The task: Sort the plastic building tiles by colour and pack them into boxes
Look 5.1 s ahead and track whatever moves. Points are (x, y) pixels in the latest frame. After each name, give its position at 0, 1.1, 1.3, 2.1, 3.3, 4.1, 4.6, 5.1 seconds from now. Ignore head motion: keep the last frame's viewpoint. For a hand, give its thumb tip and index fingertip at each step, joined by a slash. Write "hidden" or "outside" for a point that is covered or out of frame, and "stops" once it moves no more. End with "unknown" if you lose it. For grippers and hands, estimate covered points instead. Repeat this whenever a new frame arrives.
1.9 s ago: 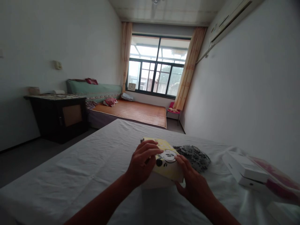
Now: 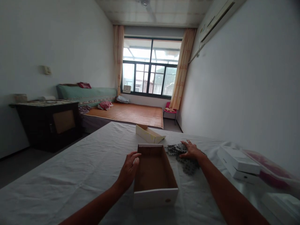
bunch of grey plastic tiles: (180, 150) (163, 153) (156, 171) (155, 178) (155, 178) hidden hidden hidden
bunch of grey plastic tiles: hidden hidden hidden (189, 154) (201, 146) (155, 169) stops
left hand: (138, 158)/(141, 154) (140, 152)/(144, 148) stops
right hand: (182, 155)/(182, 142) (168, 155)/(162, 146) (165, 164)/(154, 146) (186, 158)/(187, 149) (197, 149)/(198, 141) (159, 162)/(154, 154) (175, 158)/(177, 147) (184, 158)/(182, 151)

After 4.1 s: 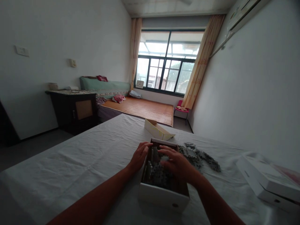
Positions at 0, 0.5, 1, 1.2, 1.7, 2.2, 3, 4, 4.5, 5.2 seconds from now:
bunch of grey plastic tiles: hidden (192, 154) (196, 157) (196, 157) (206, 142) (159, 173) (159, 173) hidden hidden hidden
bunch of grey plastic tiles: hidden hidden hidden hidden hidden hidden (190, 159) (158, 166) (154, 164) (154, 164)
bunch of grey plastic tiles: hidden hidden hidden hidden (196, 180) (196, 180) (196, 180) (196, 180) (196, 180) (197, 169)
right hand: (165, 161)/(160, 151) (184, 159)/(186, 147) (194, 161)/(192, 153) (197, 162)/(193, 154) (197, 143)/(196, 141) (177, 151)/(178, 140) (189, 164)/(186, 154) (167, 162)/(164, 143) (197, 185)/(191, 162) unknown

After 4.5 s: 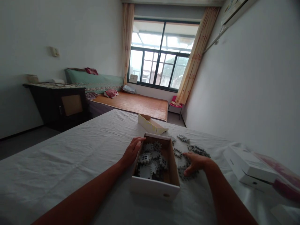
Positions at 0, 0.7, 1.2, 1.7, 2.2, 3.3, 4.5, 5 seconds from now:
bunch of grey plastic tiles: (186, 171) (188, 160) (188, 156) (187, 138) (154, 160) hidden hidden hidden
bunch of grey plastic tiles: (199, 151) (199, 151) (199, 151) (199, 151) (199, 151) (189, 150) (165, 155) (165, 155)

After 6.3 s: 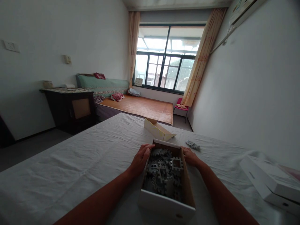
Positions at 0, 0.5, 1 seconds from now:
right hand: (180, 155)/(177, 148) (181, 156)/(180, 150) (185, 155)/(184, 154)

